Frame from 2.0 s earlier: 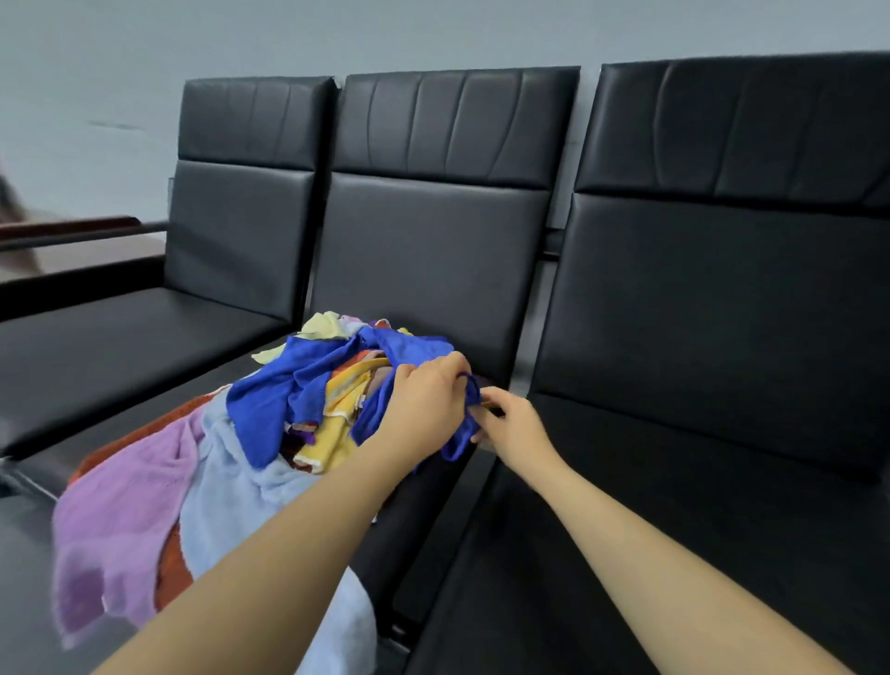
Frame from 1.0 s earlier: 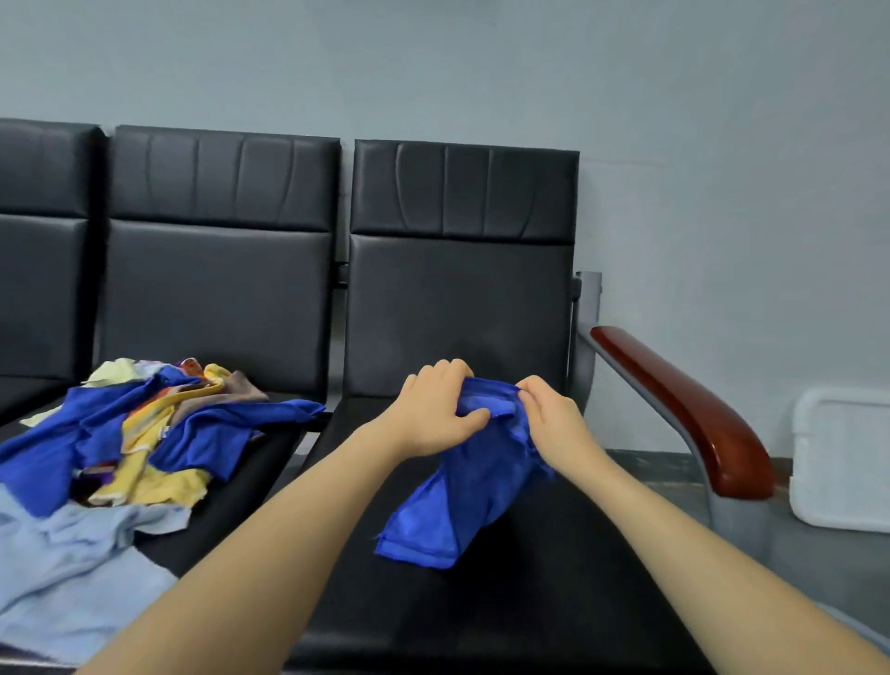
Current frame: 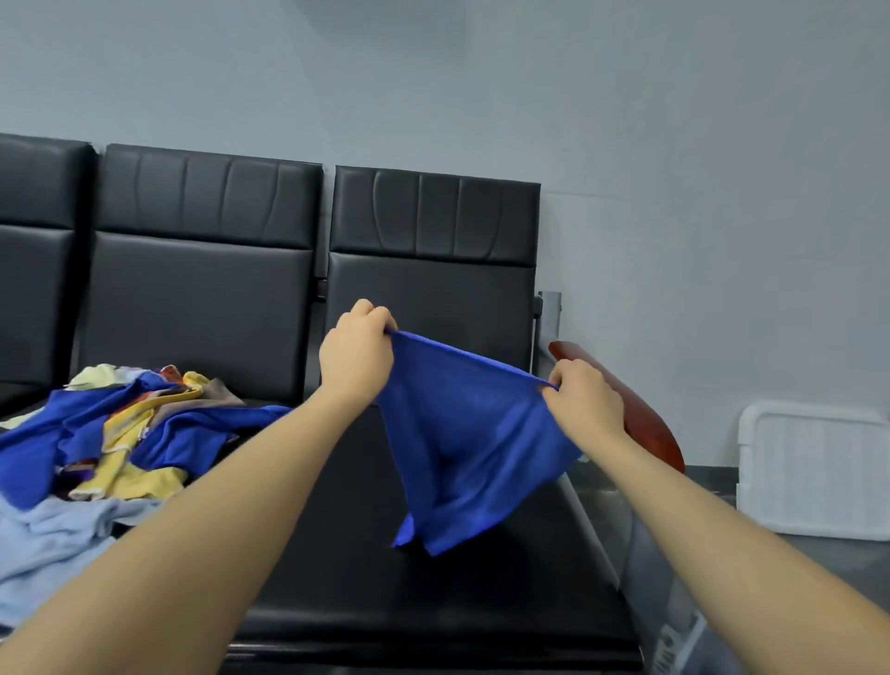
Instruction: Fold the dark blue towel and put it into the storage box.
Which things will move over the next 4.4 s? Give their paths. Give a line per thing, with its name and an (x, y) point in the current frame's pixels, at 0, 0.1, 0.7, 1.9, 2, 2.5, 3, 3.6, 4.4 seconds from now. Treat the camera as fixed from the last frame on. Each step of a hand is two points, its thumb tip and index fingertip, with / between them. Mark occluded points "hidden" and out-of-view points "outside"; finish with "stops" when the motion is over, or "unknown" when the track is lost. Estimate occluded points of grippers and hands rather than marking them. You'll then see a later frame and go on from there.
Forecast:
dark blue towel: (470, 438) (469, 433) (456, 399) (446, 398) (445, 427) (440, 516) (436, 506) (415, 514) (426, 523)
left hand: (371, 326)/(386, 326) (361, 323)/(379, 323) (321, 280)/(339, 267) (322, 352)/(327, 346) (321, 372)/(325, 369) (340, 467)/(338, 469) (332, 455)/(324, 454) (333, 503)/(307, 487) (354, 467)/(346, 473)
right hand: (557, 382)/(553, 386) (564, 378)/(559, 380) (625, 331)/(611, 320) (579, 373)/(568, 369) (579, 389)/(567, 389) (531, 462)/(525, 471) (525, 447)/(522, 445) (429, 500)/(423, 480) (378, 517)/(381, 491)

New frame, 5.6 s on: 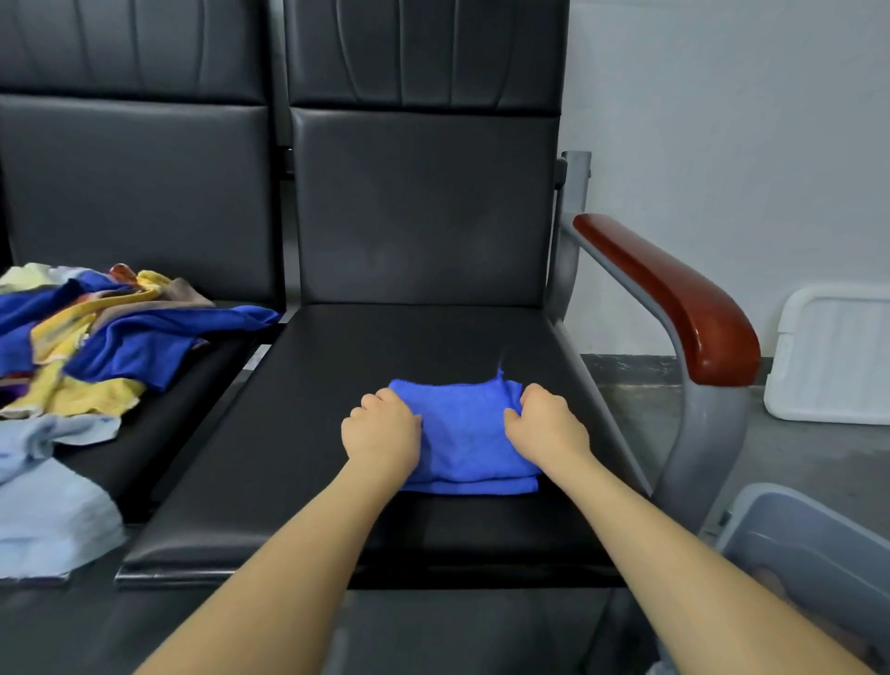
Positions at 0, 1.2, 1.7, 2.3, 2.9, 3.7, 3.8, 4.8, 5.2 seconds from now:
dark blue towel: (463, 434) (466, 354) (788, 381) outside outside outside outside outside hidden
left hand: (414, 412)/(379, 401) (398, 314)/(383, 317) (723, 307)/(690, 293) outside outside outside outside (850, 431)/(843, 416) (406, 310)/(412, 311)
right hand: (518, 409)/(524, 415) (522, 309)/(545, 316) outside outside outside outside outside outside (480, 319)/(467, 316)

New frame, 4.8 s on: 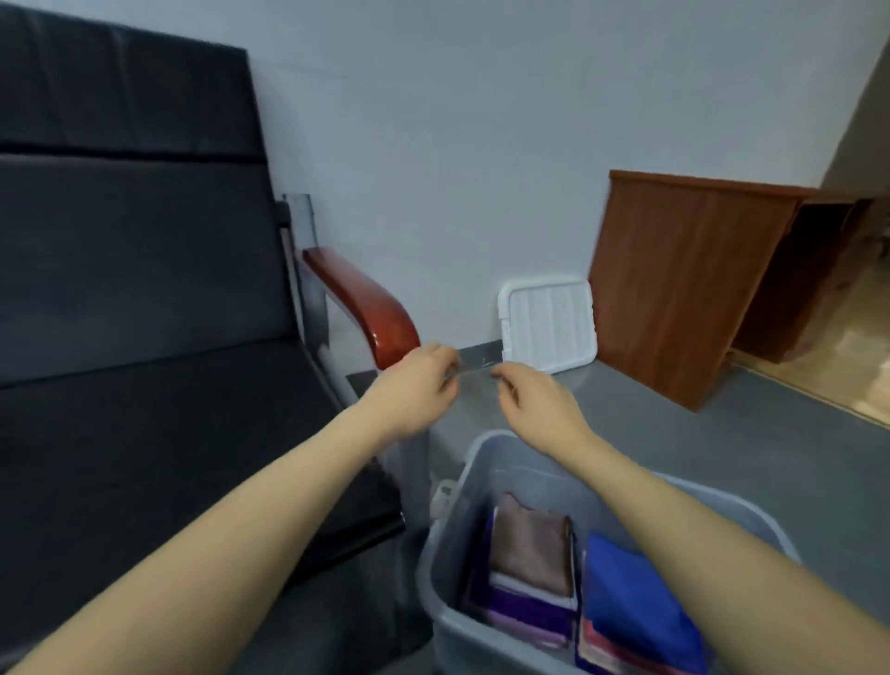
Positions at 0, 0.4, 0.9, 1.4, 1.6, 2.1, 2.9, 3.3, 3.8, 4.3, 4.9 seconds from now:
dark blue towel: outside outside outside outside outside outside (66, 405) (79, 382) (85, 297) (94, 375) (155, 479)
left hand: (457, 375)/(459, 366) (58, 370)/(75, 369) outside outside outside outside outside outside outside outside outside
right hand: (503, 380)/(492, 367) (162, 360)/(152, 361) outside outside outside outside (216, 342)/(212, 354) (264, 302)/(260, 306) (262, 215)/(249, 206) (277, 297)/(266, 300) (272, 398)/(265, 403)

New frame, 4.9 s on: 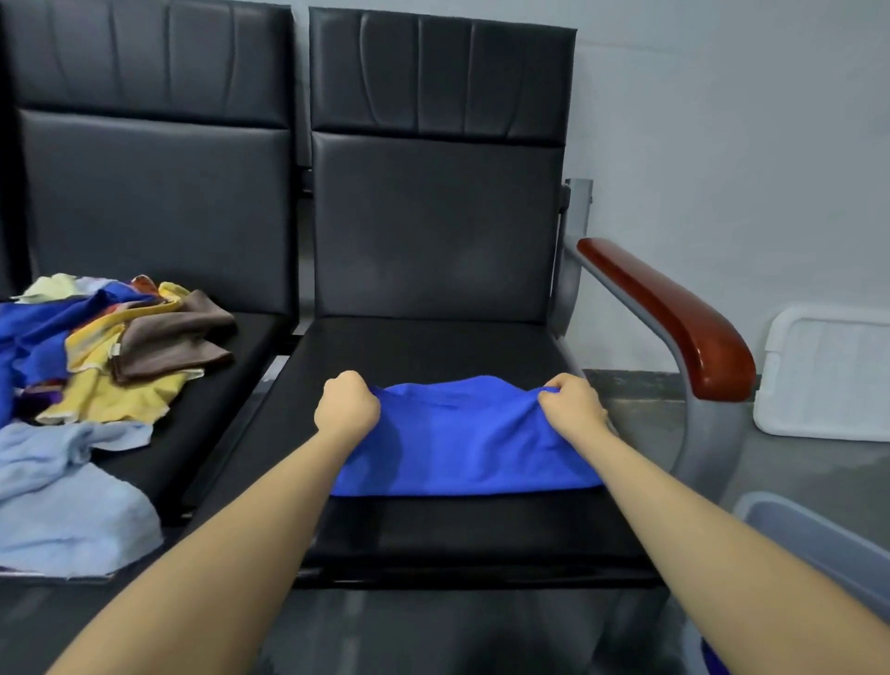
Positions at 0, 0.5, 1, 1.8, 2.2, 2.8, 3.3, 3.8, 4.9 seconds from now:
dark blue towel: (466, 437) (453, 421) (443, 423) (451, 423) (496, 437) (512, 436) (503, 428) (494, 432) (679, 350)
left hand: (355, 393)/(358, 402) (369, 388)/(337, 382) (353, 403)/(341, 395) (345, 376)/(357, 358) (456, 359)/(459, 338) (454, 391)/(454, 384) (484, 435)/(464, 398) (442, 404)/(418, 407) (608, 303)/(578, 302)
right hand: (552, 390)/(543, 392) (517, 386)/(549, 374) (517, 388)/(524, 381) (442, 435)/(441, 398) (502, 386)/(490, 386) (513, 410)/(526, 397) (549, 406)/(554, 398) (524, 404)/(569, 404) (728, 315)/(747, 321)

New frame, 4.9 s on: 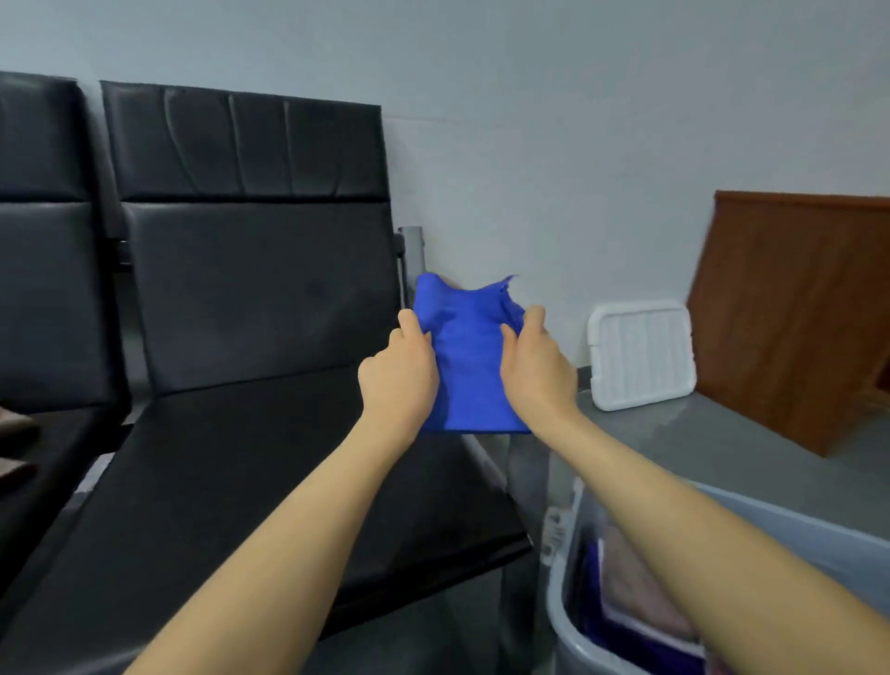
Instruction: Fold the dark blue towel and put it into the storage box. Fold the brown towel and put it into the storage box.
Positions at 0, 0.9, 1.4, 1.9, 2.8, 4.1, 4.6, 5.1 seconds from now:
dark blue towel: (470, 356) (683, 516) (660, 572) (653, 572) (649, 565) (675, 604) hidden hidden
brown towel: (14, 443) (14, 443) (14, 443) (14, 443) (14, 443) (14, 443) (14, 443) outside
left hand: (422, 329)/(401, 332) (623, 489)/(615, 473) (619, 562)/(624, 539) (649, 599)/(628, 555) (663, 618)/(659, 605) (510, 391)/(518, 388) (109, 426)/(117, 433) outside
right hand: (506, 323)/(523, 325) (699, 501)/(714, 511) (681, 584)/(692, 570) (682, 584)/(674, 559) (688, 579)/(677, 555) (566, 411)/(550, 403) (198, 400)/(186, 406) outside

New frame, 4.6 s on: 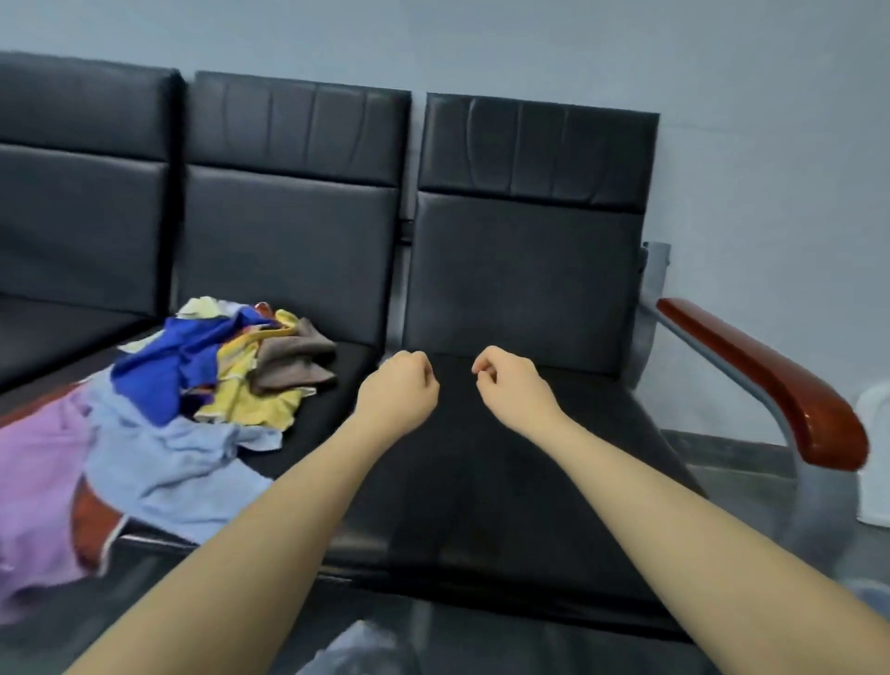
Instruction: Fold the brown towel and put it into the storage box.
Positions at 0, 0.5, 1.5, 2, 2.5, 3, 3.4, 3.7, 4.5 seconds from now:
brown towel: (293, 358) (287, 344) (377, 335) (487, 369) (545, 359) (570, 295) (568, 387) (554, 452) (527, 459)
left hand: (421, 371)/(420, 376) (275, 368)/(276, 364) (339, 262)/(349, 262) (420, 233)/(428, 229) (438, 259)/(443, 253) (457, 255)/(478, 238) (448, 327)/(451, 325) (457, 394)/(448, 394) (451, 425)/(427, 409)
right hand: (481, 369)/(469, 370) (313, 366)/(301, 360) (417, 273)/(410, 273) (572, 302)/(567, 304) (651, 287)/(648, 291) (679, 262)/(674, 256) (665, 343)/(656, 342) (629, 395)/(621, 398) (544, 424)/(541, 407)

